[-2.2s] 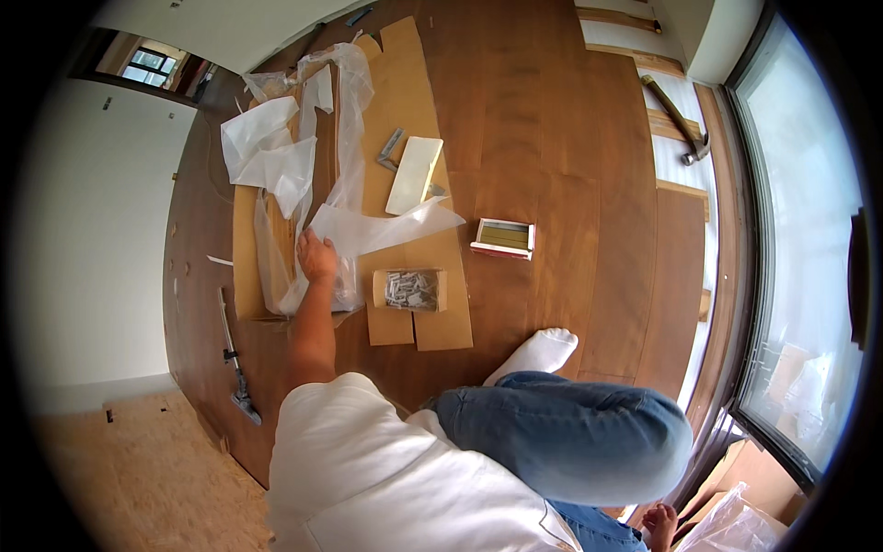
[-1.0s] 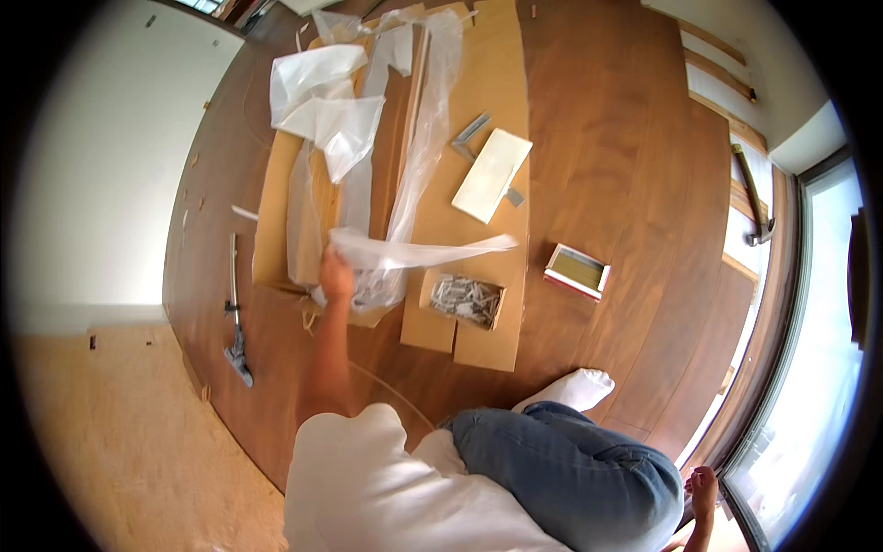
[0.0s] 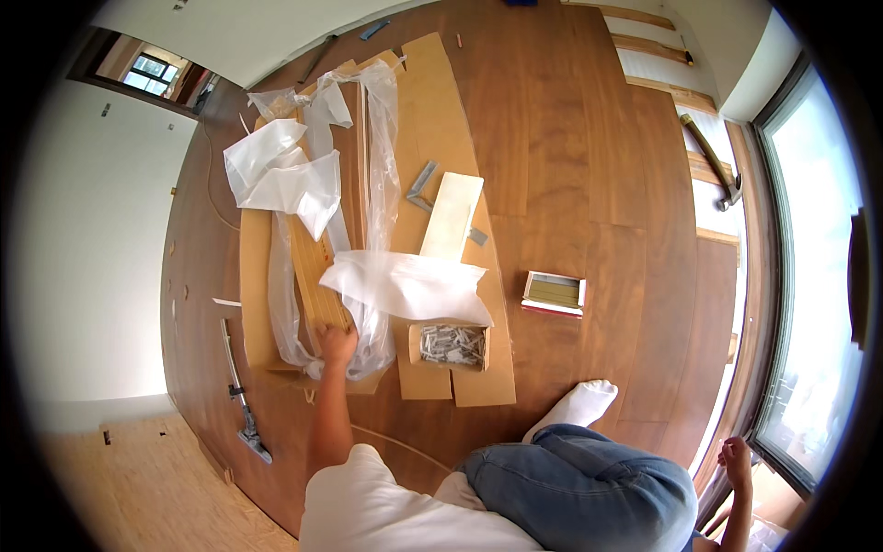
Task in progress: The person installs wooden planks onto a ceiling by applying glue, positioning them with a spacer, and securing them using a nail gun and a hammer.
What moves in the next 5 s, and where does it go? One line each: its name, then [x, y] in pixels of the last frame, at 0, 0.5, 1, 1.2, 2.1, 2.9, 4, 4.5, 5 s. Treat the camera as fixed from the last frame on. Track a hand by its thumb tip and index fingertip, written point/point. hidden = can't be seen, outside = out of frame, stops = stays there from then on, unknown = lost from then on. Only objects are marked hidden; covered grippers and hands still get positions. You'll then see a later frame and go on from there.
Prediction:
brown wooden floor plank: [310, 259] [319, 258] [317, 262] [317, 256] [370, 310] [450, 326] [689, 431] [691, 493] [657, 530]
left hand: [356, 321]/[333, 324] [364, 320]/[322, 312] [353, 318]/[314, 304] [349, 313]/[319, 304] [450, 390]/[431, 364] [511, 407]/[526, 405] [573, 364]/[583, 340] [656, 197]/[683, 219] [724, 286]/[722, 284]
right hand: [726, 447]/[725, 445] [732, 449]/[729, 449] [729, 441]/[727, 441] [726, 436]/[724, 436] [493, 377]/[493, 389] [556, 372]/[555, 386] [687, 503]/[681, 492] outside/[635, 550] outside

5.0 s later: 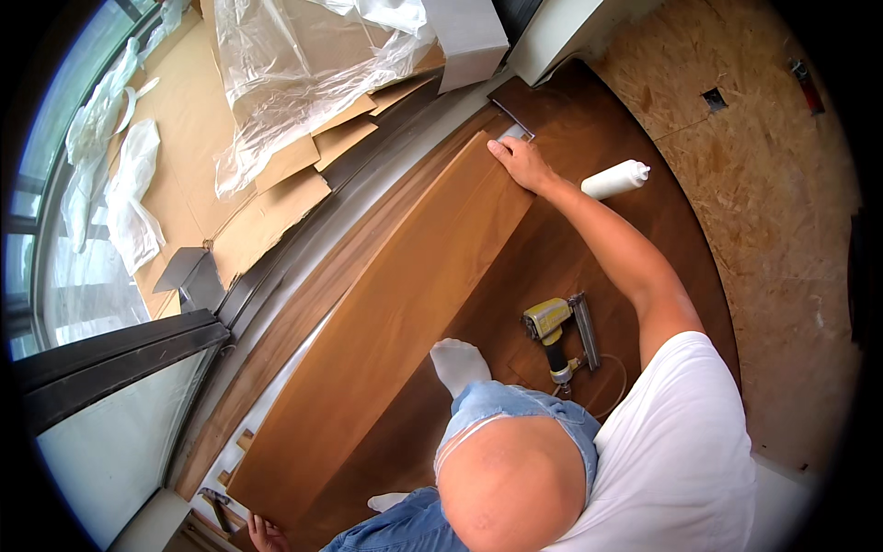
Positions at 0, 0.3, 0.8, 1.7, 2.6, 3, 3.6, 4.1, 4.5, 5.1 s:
brown wooden floor plank: [379, 324] [369, 264] [377, 252] [381, 248] [384, 249] [375, 273] [352, 287] [345, 293] [353, 288] [377, 257]
left hand: [259, 517]/[257, 509] [241, 439]/[240, 435] [247, 404]/[249, 408] [242, 380]/[241, 387] [248, 375]/[249, 388] [248, 374]/[246, 387] [269, 378]/[273, 399] [267, 379]/[275, 400] [270, 381]/[275, 399] [280, 306]/[275, 313]
right hand: [490, 142]/[496, 152] [479, 116]/[494, 125] [480, 123]/[494, 120] [404, 174]/[412, 162] [410, 164]/[420, 157] [411, 158]/[417, 152] [422, 156]/[425, 147] [421, 153]/[424, 144] [424, 158]/[426, 150] [401, 161]/[423, 151]

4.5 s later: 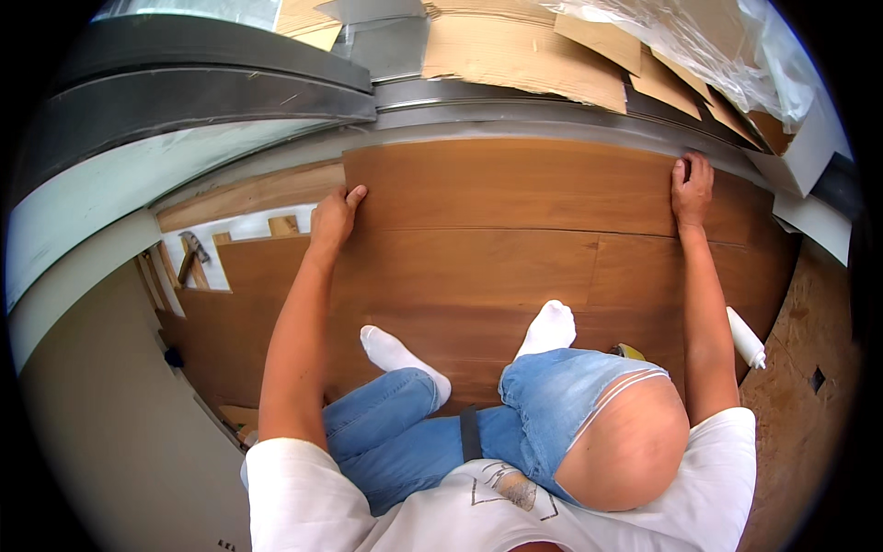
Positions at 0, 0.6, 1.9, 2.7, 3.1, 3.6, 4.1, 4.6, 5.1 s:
brown wooden floor plank: [531, 186] [574, 183] [538, 170] [440, 148] [440, 148] [440, 148] hidden hidden hidden
left hand: [363, 187]/[348, 204] [449, 135]/[435, 134] [467, 117]/[454, 126] [393, 411]/[392, 406] [370, 438]/[370, 436] [293, 412]/[289, 415] [281, 408]/[279, 413] [282, 407]/[284, 409] [252, 431]/[252, 435]
right hand: [679, 161]/[685, 157] [665, 142]/[683, 156] [679, 138]/[691, 153] [645, 99]/[654, 105] [611, 104]/[625, 109] [513, 133]/[536, 125] [241, 335]/[240, 328] [190, 355]/[181, 353] [185, 344]/[180, 343]

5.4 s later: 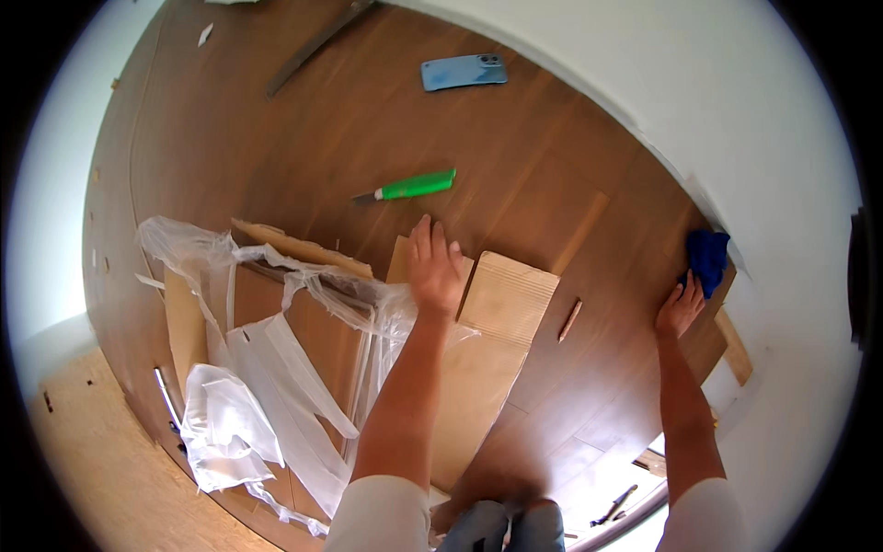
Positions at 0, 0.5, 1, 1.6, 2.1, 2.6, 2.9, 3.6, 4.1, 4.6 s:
flat metal pull bar: [317, 46] [317, 46] [316, 49] [316, 75] [633, 263] [638, 328] [618, 485] outside outside outside
blue cloth: [706, 258] [706, 258] [706, 258] [706, 258] [706, 258] [667, 317] [599, 476] outside outside outside
left hand: [452, 251]/[439, 231] [461, 257]/[446, 235] [468, 263]/[456, 240] [465, 269]/[449, 243] [446, 254]/[435, 234] [440, 237]/[428, 217] [492, 375]/[493, 351] [458, 409]/[456, 391] [456, 407]/[453, 398] [565, 518]/[568, 508]
right hand: [681, 284]/[691, 270] [530, 142]/[529, 127] [356, 34]/[334, 21] [345, 77]/[334, 62] [652, 310]/[666, 289] [643, 372]/[657, 361] [612, 514]/[622, 510] outside outside outside

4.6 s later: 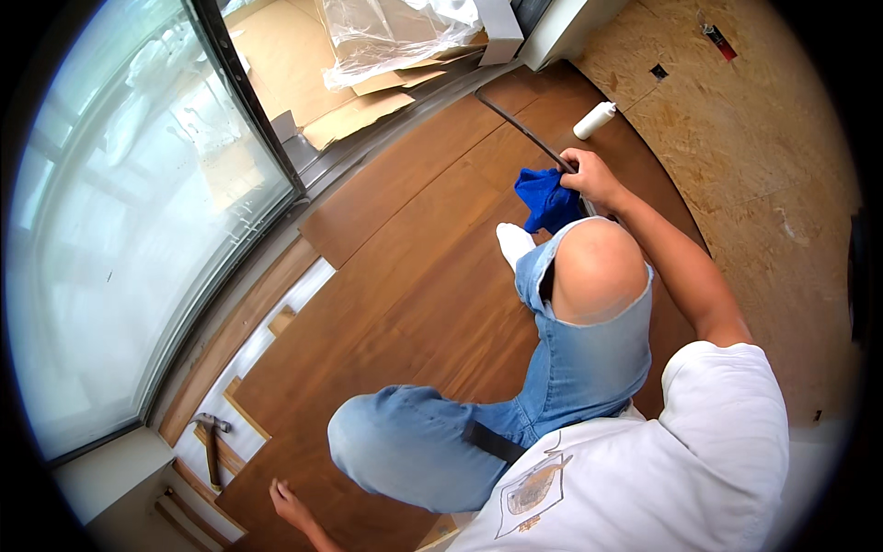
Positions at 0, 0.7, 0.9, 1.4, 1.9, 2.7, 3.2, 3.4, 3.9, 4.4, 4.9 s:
flat metal pull bar: [531, 135] [471, 147] [470, 144] [458, 155] [453, 158] [455, 158] [455, 158] [455, 158] [455, 158] [455, 158] [454, 174]
blue cloth: [549, 199] [488, 194] [481, 192] [483, 195] [482, 206] stops
claw hammer: [211, 447] [211, 447] [211, 447] [211, 447] [211, 447] [211, 447] [215, 460] [211, 467] [211, 407] [478, 122] [510, 167]
left hand: [282, 486]/[281, 483] [475, 201]/[470, 202] [461, 204]/[468, 206] [494, 197]/[491, 199] [499, 211]/[507, 223] [246, 438]/[236, 440] [226, 443]/[224, 450] [218, 449]/[216, 456] [186, 413]/[189, 413] [428, 117]/[439, 132] [435, 147]/[410, 129]
right hand: [560, 180]/[559, 174] [468, 159]/[458, 174] [465, 156]/[459, 173] [456, 168]/[459, 181] [489, 203]/[490, 177] [520, 191]/[513, 174] [509, 184]/[494, 170] [487, 194]/[470, 182] [470, 218]/[455, 209] [475, 152]/[473, 150] [519, 180]/[506, 170]

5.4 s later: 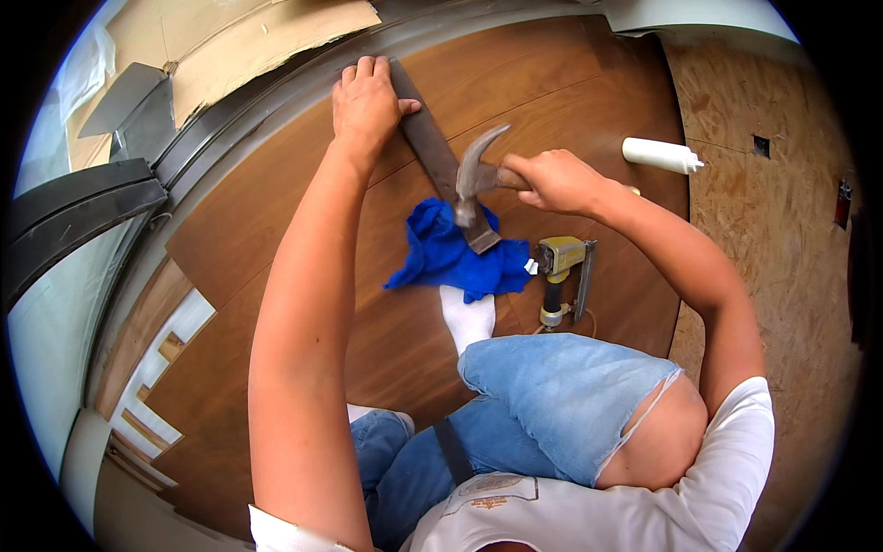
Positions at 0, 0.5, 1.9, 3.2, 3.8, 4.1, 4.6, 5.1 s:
claw hammer: [513, 179] [514, 186] [555, 177] [563, 183] [563, 183] [563, 183] [563, 183] hidden
left hand: [413, 100]/[382, 57] [415, 100]/[383, 57] [376, 94]/[359, 68] [360, 102]/[351, 79] [382, 97]/[369, 76] [381, 96]/[358, 72] [342, 205]/[311, 186] [340, 207]/[309, 180]
right hand: [523, 194]/[516, 171] [521, 195]/[515, 170] [550, 193]/[557, 180] [620, 82]/[603, 68] [620, 86]/[611, 74] [481, 58]/[460, 53] [197, 249]/[179, 251] [201, 291]/[196, 280]

